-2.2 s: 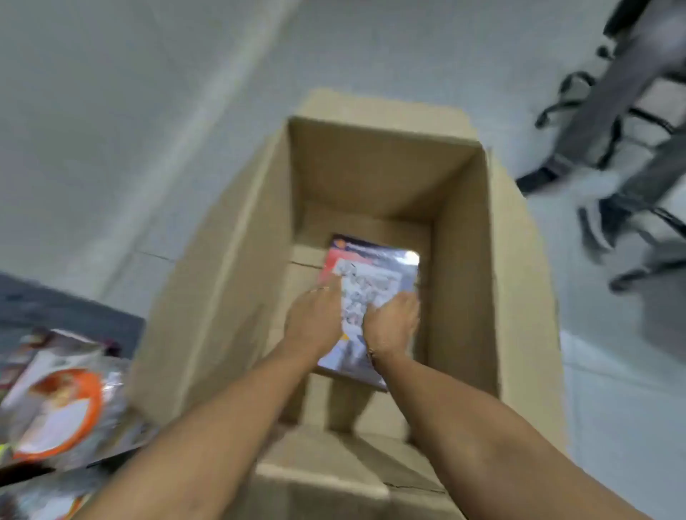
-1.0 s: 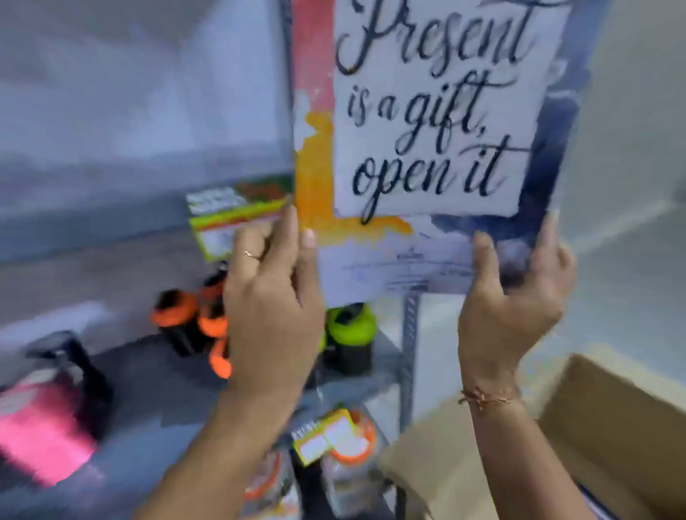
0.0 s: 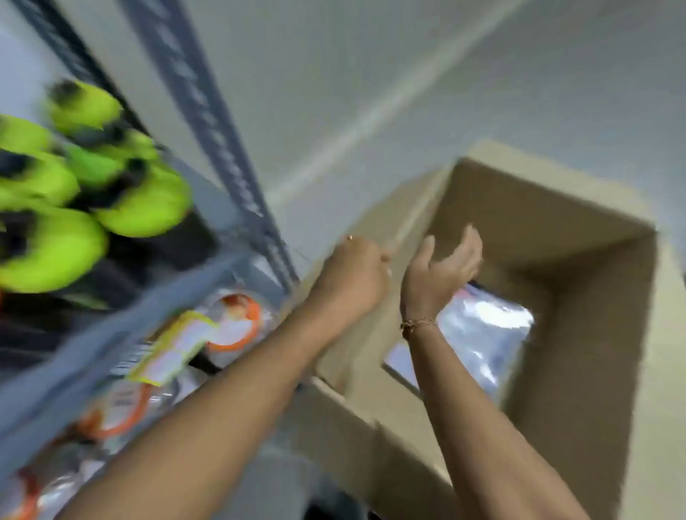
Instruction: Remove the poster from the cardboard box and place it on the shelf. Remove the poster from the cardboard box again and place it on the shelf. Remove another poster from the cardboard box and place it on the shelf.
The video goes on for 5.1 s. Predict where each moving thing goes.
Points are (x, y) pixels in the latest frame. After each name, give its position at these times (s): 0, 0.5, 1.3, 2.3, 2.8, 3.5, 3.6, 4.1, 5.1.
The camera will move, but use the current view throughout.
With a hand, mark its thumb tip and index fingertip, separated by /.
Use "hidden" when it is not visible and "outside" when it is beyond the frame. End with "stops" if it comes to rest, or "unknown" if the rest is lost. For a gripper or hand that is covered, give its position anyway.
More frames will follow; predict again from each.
"Find a way" sunset poster: hidden hidden (490, 350) (490, 350) (466, 345) (490, 322) (496, 255) hidden hidden
left hand: (375, 272)/(375, 274) (404, 364)/(398, 359) outside (314, 196)/(341, 175) (417, 362)/(409, 348) (414, 321)/(414, 313) (399, 298)/(399, 284) unknown
right hand: (429, 240)/(464, 228) (474, 386)/(494, 396) outside (469, 134)/(480, 105) (477, 389)/(492, 397) (506, 363)/(528, 360) (504, 327)/(531, 321) unknown

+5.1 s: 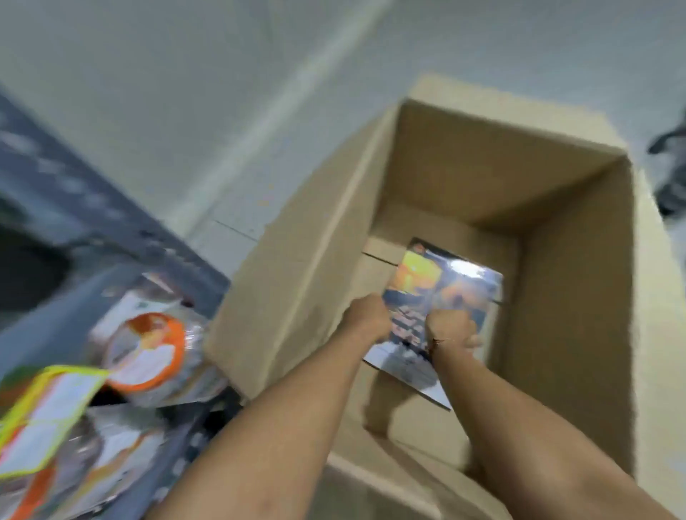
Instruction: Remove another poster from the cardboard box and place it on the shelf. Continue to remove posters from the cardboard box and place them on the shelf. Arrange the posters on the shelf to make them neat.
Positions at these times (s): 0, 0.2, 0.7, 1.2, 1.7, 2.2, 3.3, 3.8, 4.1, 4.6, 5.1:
"Find a way" sunset poster: (431, 316) (431, 313) (438, 298) hidden hidden hidden hidden hidden hidden hidden hidden
left hand: (375, 322)/(373, 315) (386, 347)/(371, 327) (365, 305)/(367, 295) unknown
right hand: (442, 318)/(456, 321) (450, 352)/(471, 355) (459, 326)/(471, 317) unknown

